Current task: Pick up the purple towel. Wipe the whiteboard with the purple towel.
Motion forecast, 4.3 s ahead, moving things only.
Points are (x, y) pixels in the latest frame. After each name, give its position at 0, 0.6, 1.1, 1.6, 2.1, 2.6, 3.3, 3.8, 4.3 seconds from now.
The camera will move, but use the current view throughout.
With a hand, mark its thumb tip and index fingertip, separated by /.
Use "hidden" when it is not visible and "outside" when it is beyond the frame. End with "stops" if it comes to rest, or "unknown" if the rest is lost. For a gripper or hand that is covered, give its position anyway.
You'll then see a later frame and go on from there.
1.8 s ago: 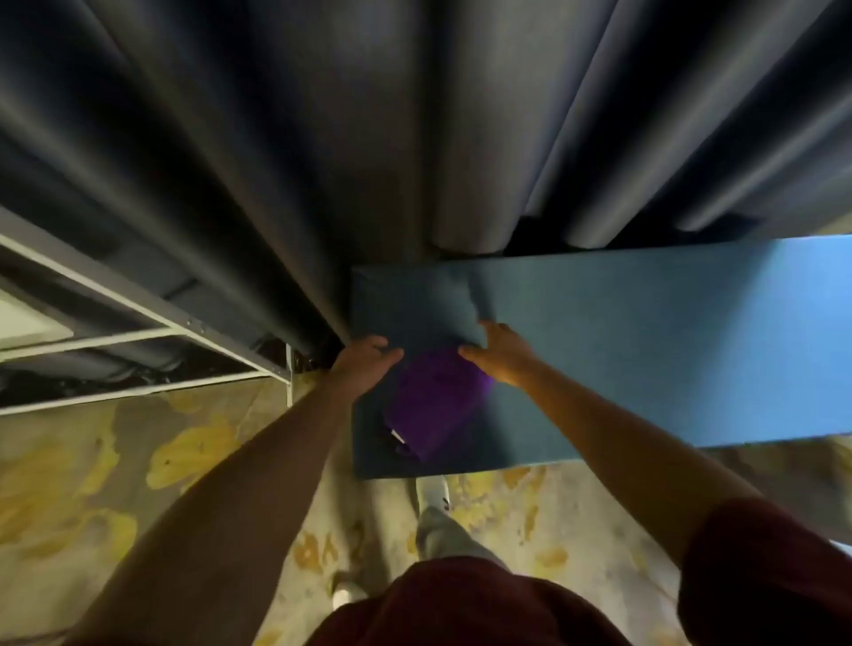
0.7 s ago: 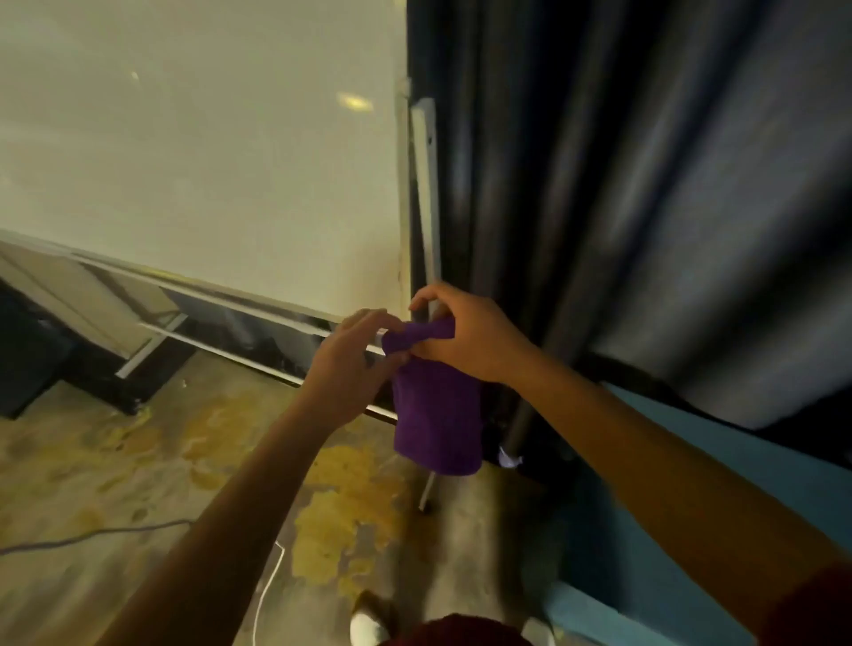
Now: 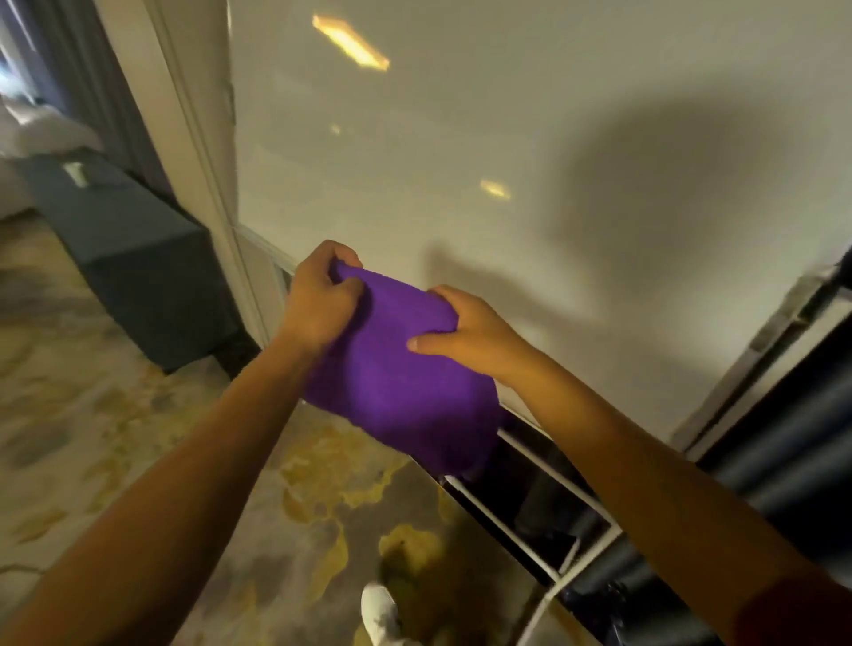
purple towel: (399, 373) (259, 208) (197, 104) (219, 2) outside outside outside outside outside
left hand: (349, 287)/(359, 270) (232, 179)/(233, 166) (178, 61)/(178, 70) outside outside (244, 19)/outside (267, 88)/(264, 44) (264, 92)/(267, 52) (257, 90)/(252, 44)
right hand: (409, 343)/(412, 310) (233, 187)/(243, 184) (210, 83)/(214, 79) outside outside outside outside outside outside

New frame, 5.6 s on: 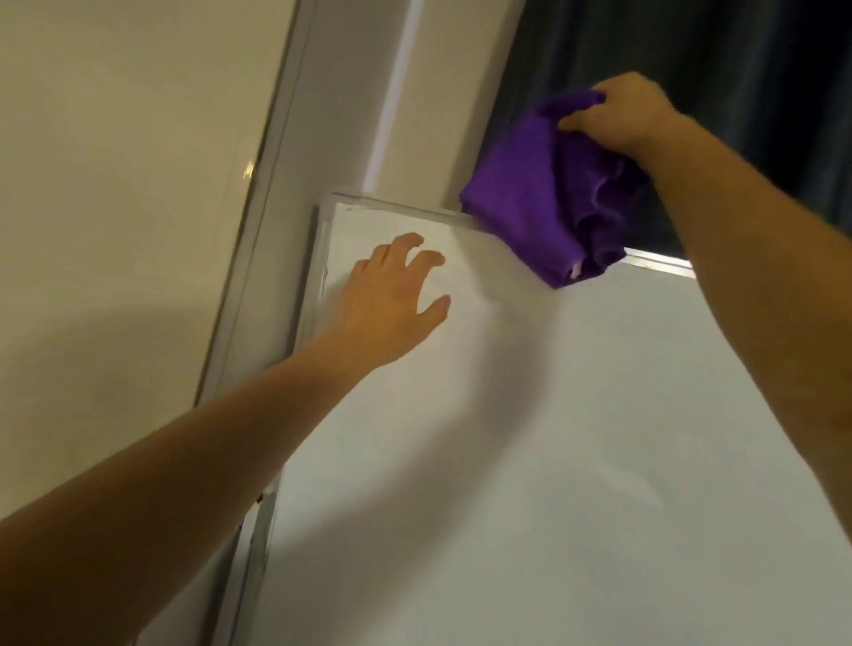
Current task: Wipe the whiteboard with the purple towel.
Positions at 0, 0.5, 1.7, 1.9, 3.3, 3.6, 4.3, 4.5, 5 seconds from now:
purple towel: (554, 189) (410, 181) (409, 253) (396, 251) (670, 319) (709, 326) (572, 300) (678, 323) outside
left hand: (447, 294)/(436, 254) (405, 371)/(389, 305) (389, 404)/(380, 349) (388, 406)/(378, 349) (452, 409)/(439, 362) (483, 416)/(463, 362) (566, 422)/(555, 365) (572, 426)/(563, 370) (661, 454)/(612, 388)
right hand: (557, 124)/(573, 126) (421, 187)/(418, 161) (369, 198)/(390, 185) (352, 207)/(364, 172) (654, 266)/(635, 233) (693, 272)/(683, 236) (560, 244)/(541, 220) (671, 271)/(654, 245) outside

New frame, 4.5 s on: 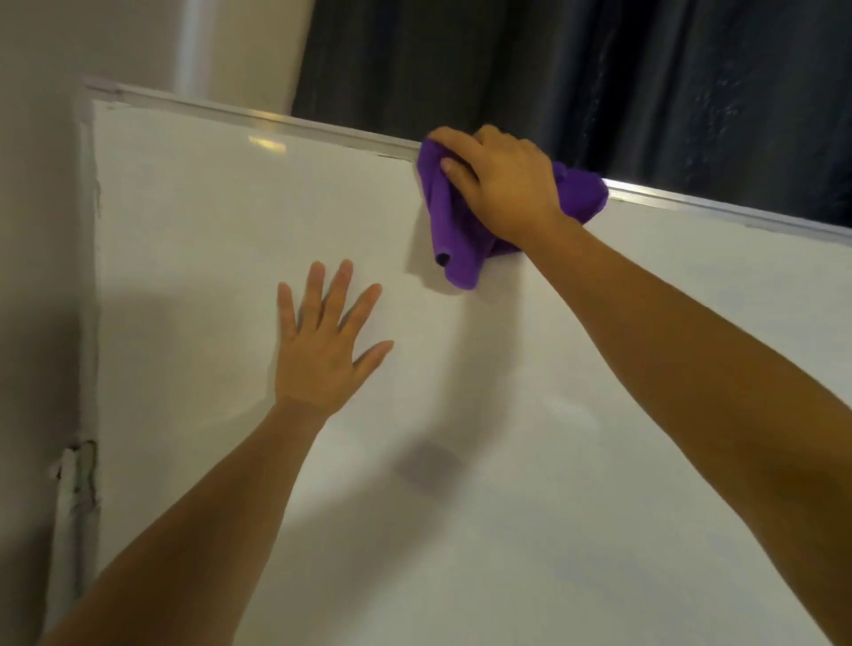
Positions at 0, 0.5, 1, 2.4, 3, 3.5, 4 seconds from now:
purple towel: (473, 220) (669, 259) (709, 269) outside outside outside outside
left hand: (384, 341)/(365, 281) (450, 359)/(408, 295) (608, 409)/(600, 350) (756, 394)/(764, 341) (817, 403)/(796, 354) outside outside
right hand: (450, 156)/(441, 129) (662, 193)/(651, 167) (719, 204)/(699, 178) outside outside outside outside

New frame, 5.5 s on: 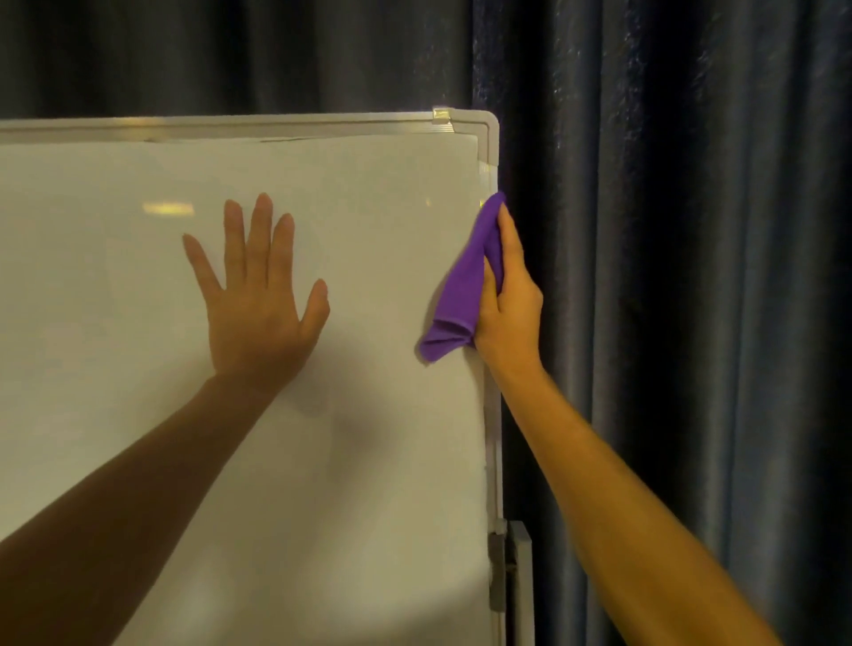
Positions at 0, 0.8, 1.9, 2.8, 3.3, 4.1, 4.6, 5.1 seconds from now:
purple towel: (463, 286) (473, 346) (554, 470) (496, 533) (513, 589) outside outside outside
left hand: (319, 273)/(276, 211) (388, 317)/(366, 251) (397, 328)/(370, 266) (465, 442)/(445, 389) (464, 457)/(445, 405) (482, 489)/(449, 438) (481, 503)/(450, 443) (490, 505)/(448, 447)
right hand: (478, 258)/(509, 211) (487, 314)/(510, 272) (599, 452)/(598, 420) (500, 525)/(508, 498) (514, 567)/(524, 535) outside outside outside/(539, 612)

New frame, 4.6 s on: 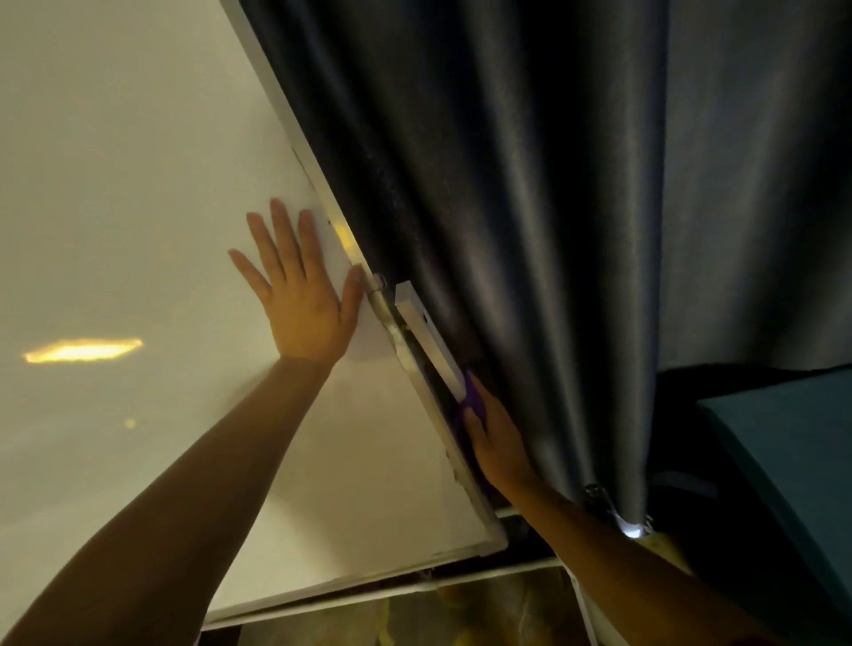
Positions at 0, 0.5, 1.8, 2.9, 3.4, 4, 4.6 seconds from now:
purple towel: (471, 402) (441, 360) (459, 446) (438, 447) (417, 400) (441, 505) (479, 516)
left hand: (354, 257)/(295, 208) (355, 257)/(296, 212) (340, 273)/(300, 220) (351, 295)/(324, 238) (353, 304)/(327, 239) (389, 489)/(416, 457) (392, 490)/(423, 448)
right hand: (466, 409)/(469, 381) (436, 362)/(446, 330) (454, 448)/(456, 445) (427, 449)/(452, 416) (396, 383)/(438, 354) (440, 499)/(476, 473) (492, 498)/(510, 487)

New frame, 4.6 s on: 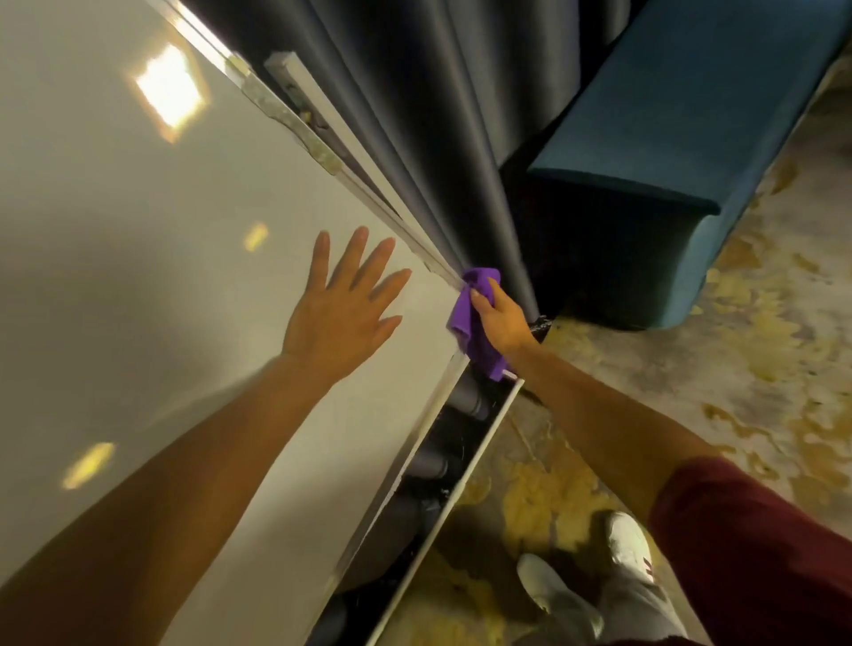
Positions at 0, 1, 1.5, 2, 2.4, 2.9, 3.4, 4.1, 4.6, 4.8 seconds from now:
purple towel: (475, 320) (450, 401) (471, 354) (403, 453) (403, 478) (464, 349) (422, 427) (324, 599) outside outside
left hand: (406, 322)/(406, 254) (408, 335)/(409, 262) (352, 406)/(363, 341) (343, 415)/(354, 342) (315, 447)/(322, 386) (328, 419)/(334, 360) (326, 437)/(332, 373) outside/(223, 582) outside outside
right hand: (476, 291)/(479, 282) (463, 377)/(490, 356) (484, 329)/(506, 305) (410, 432)/(440, 403) (412, 457)/(429, 442) (475, 325)/(504, 308) (433, 401)/(462, 382) (329, 581)/(355, 552) outside outside

